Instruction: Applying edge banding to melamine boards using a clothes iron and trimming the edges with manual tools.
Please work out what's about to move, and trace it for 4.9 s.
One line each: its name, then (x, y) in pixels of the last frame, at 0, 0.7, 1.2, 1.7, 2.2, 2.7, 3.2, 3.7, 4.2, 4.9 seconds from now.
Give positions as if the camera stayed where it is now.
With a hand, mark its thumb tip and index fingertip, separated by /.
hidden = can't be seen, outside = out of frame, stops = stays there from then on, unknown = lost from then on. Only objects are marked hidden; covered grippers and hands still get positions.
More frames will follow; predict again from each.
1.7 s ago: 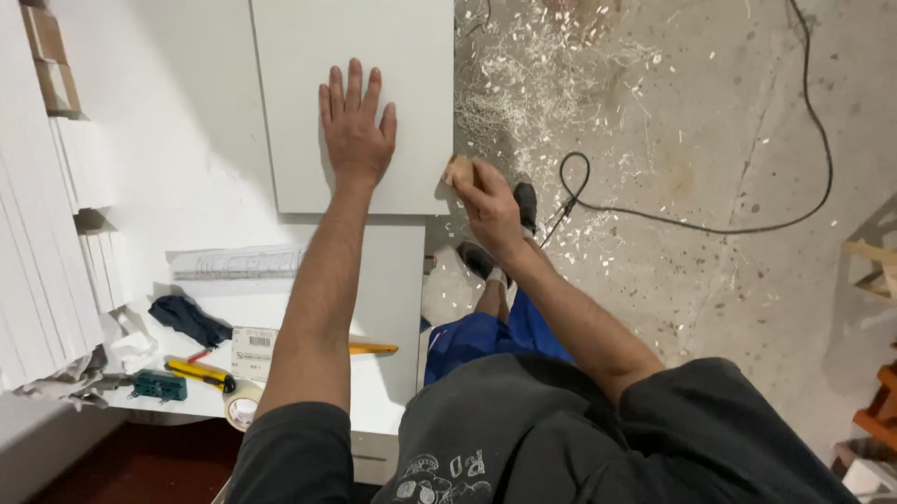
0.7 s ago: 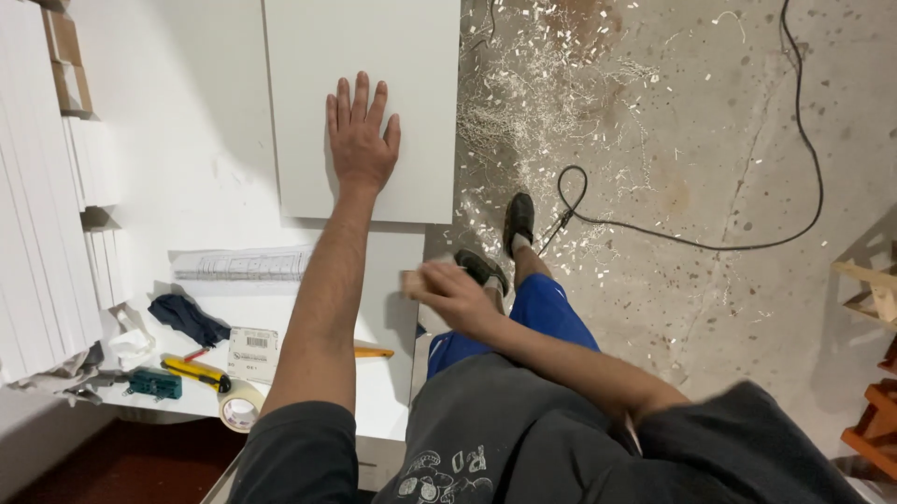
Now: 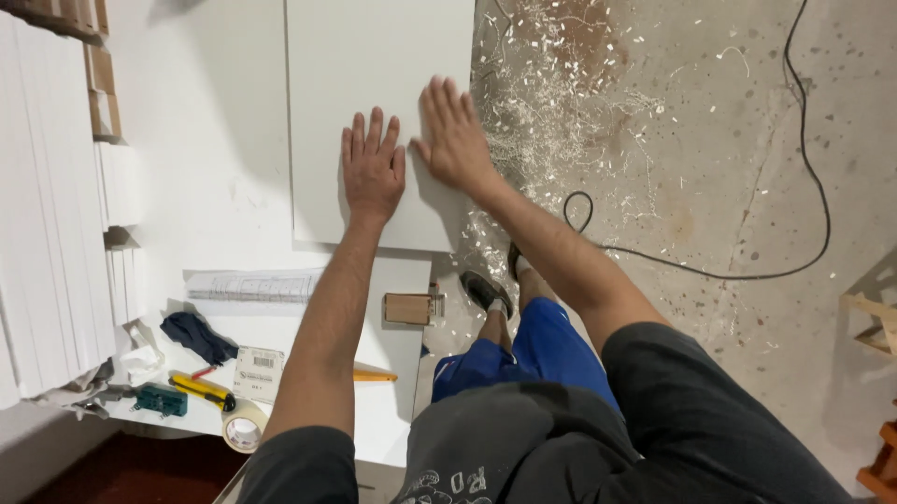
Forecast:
white melamine board: (380, 87) (380, 87) (380, 87) (380, 87) (380, 87) (383, 83) (408, 79) outside (473, 102) (412, 96)
left hand: (402, 147)/(396, 118) (409, 146)/(403, 115) (401, 151)/(396, 121) (403, 147)/(397, 118) (407, 150)/(399, 123) (340, 154)/(291, 135) (352, 132)/(321, 130) (150, 7)/outside (284, 90)/(277, 27) (351, 85)/(321, 81)
right hand: (408, 137)/(428, 86) outside (479, 92)/(464, 89) (465, 223)/(459, 206) (468, 241)/(461, 225) (460, 122)/(471, 119) (464, 78)/(477, 98) outside outside (471, 90)/(476, 107)

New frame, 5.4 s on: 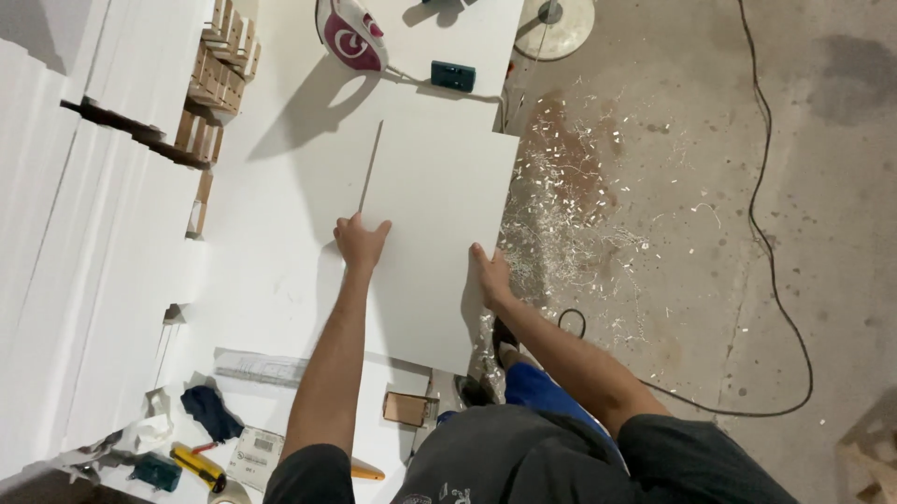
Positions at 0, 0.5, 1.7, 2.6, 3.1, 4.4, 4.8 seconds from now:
teal edge trimmer: (453, 76) (447, 72) (475, 388) (493, 299) (515, 177) hidden hidden
left hand: (390, 226)/(360, 217) (409, 233)/(371, 215) (410, 231)/(370, 217) (417, 241)/(376, 220) (421, 241)/(378, 214) (418, 240)/(380, 219) (415, 240)/(376, 221)
right hand: (471, 242)/(478, 253) (451, 81)/(452, 57) (480, 375)/(483, 360) (492, 286)/(501, 275) (515, 168)/(519, 164) (450, 129)/(451, 106) (409, 433)/(409, 394)

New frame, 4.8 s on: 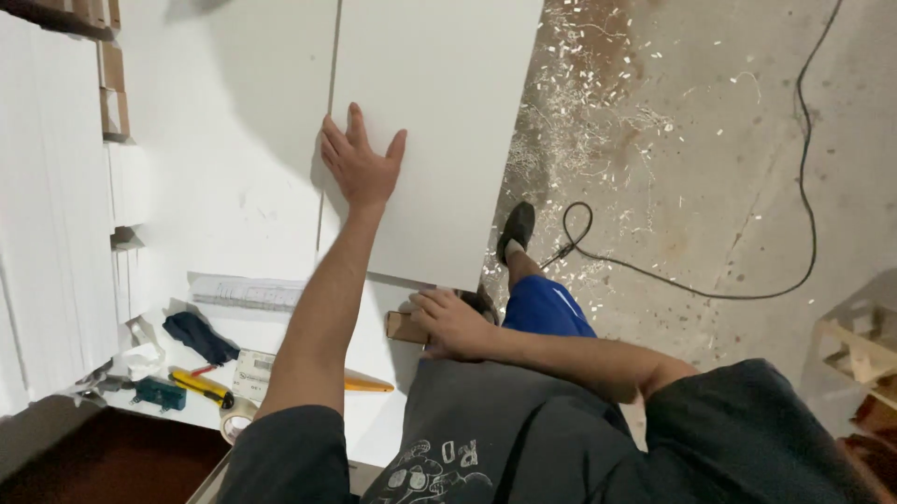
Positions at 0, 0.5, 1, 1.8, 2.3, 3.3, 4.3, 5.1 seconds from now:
wooden sanding block with sandpaper: (408, 326) (462, 315) (494, 295) (516, 300) (500, 321) (498, 383) (490, 379) (488, 351)
left hand: (407, 133)/(354, 108) (399, 129)/(350, 109) (397, 129)/(350, 108) (448, 213)/(439, 216) (501, 343)/(503, 336) (517, 428)/(509, 414) (505, 396)/(516, 378) (496, 365)/(505, 349)
right hand: (414, 355)/(412, 314) (467, 330)/(463, 298) (505, 309)/(506, 265) (523, 315)/(528, 285) (499, 352)/(521, 320) (514, 404)/(498, 393) (493, 423)/(484, 388) (489, 378)/(481, 355)

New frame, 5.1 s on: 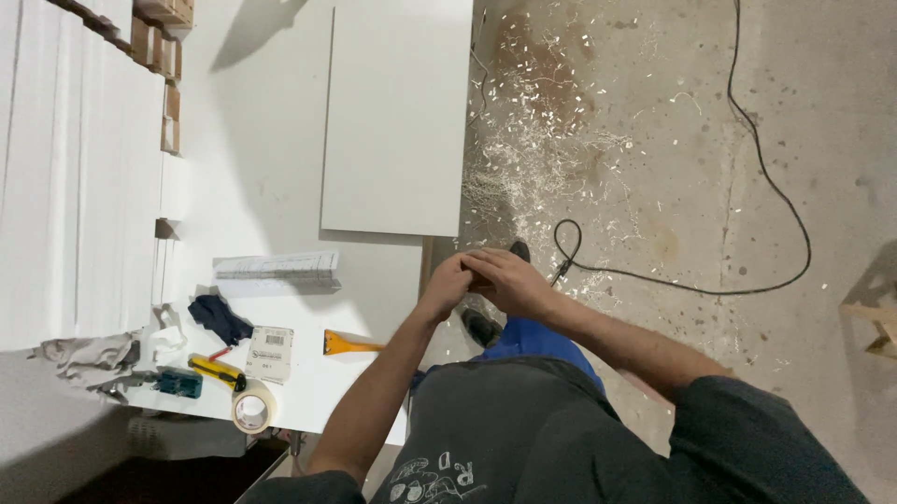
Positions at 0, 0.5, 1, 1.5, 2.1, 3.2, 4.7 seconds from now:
wooden sanding block with sandpaper: (475, 280) (485, 239) (490, 205) (457, 223) (463, 134) (469, 69) (464, 150)
left hand: (478, 271)/(485, 262) (477, 214)/(482, 234) (417, 133)/(397, 105) (414, 136)/(394, 106) (420, 139)/(399, 107) (430, 146)/(420, 106) (427, 144)/(419, 113)
right hand: (475, 290)/(461, 257) (486, 242)/(482, 227) (488, 211)/(484, 208) (461, 229)/(456, 212) (463, 155)/(461, 138) (465, 69)/(464, 52) (457, 171)/(456, 162)

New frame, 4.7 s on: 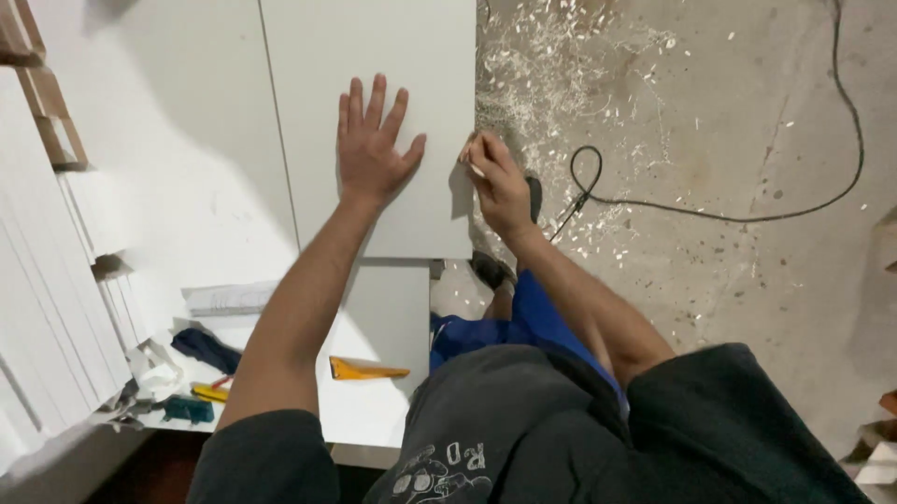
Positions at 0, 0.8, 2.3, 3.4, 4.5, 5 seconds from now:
wooden sanding block with sandpaper: (472, 151) (469, 172) (397, 325) (403, 320) stops
orange scraper: (363, 370) (363, 370) (363, 370) (450, 297) (462, 204) (467, 58)
right hand: (466, 184)/(463, 171) (466, 178)/(462, 159) (393, 336)/(384, 330) (451, 292)/(446, 294) (462, 193)/(455, 194) (468, 45)/(461, 48)

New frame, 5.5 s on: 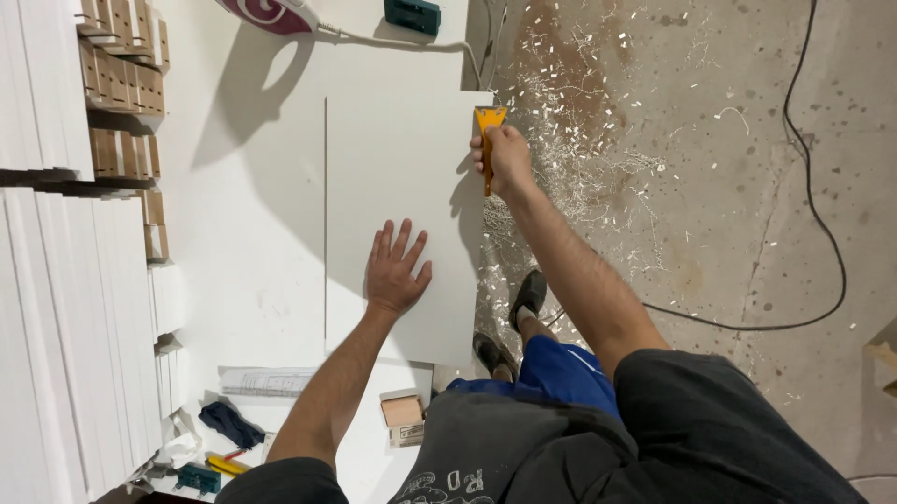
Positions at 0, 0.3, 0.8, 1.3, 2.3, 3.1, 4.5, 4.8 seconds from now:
wooden sanding block with sandpaper: (404, 414) (404, 414) (404, 414) (409, 406) (398, 386) (521, 349) (483, 300) (485, 268)
orange scraper: (489, 137) (533, 123) (522, 308) (440, 430) (401, 475) stops
left hand: (427, 260)/(427, 233) (427, 260)/(426, 232) (467, 278)/(473, 272) (409, 405)/(410, 403) (357, 432)/(359, 429) (435, 324)/(423, 309) (429, 291)/(406, 259) (431, 289)/(406, 257)
right hand: (494, 131)/(488, 130) (532, 122)/(528, 118) (526, 316)/(518, 300) (445, 446)/(438, 424) (398, 419)/(391, 408) (496, 382)/(505, 365) (478, 333)/(480, 311) (480, 300)/(474, 293)

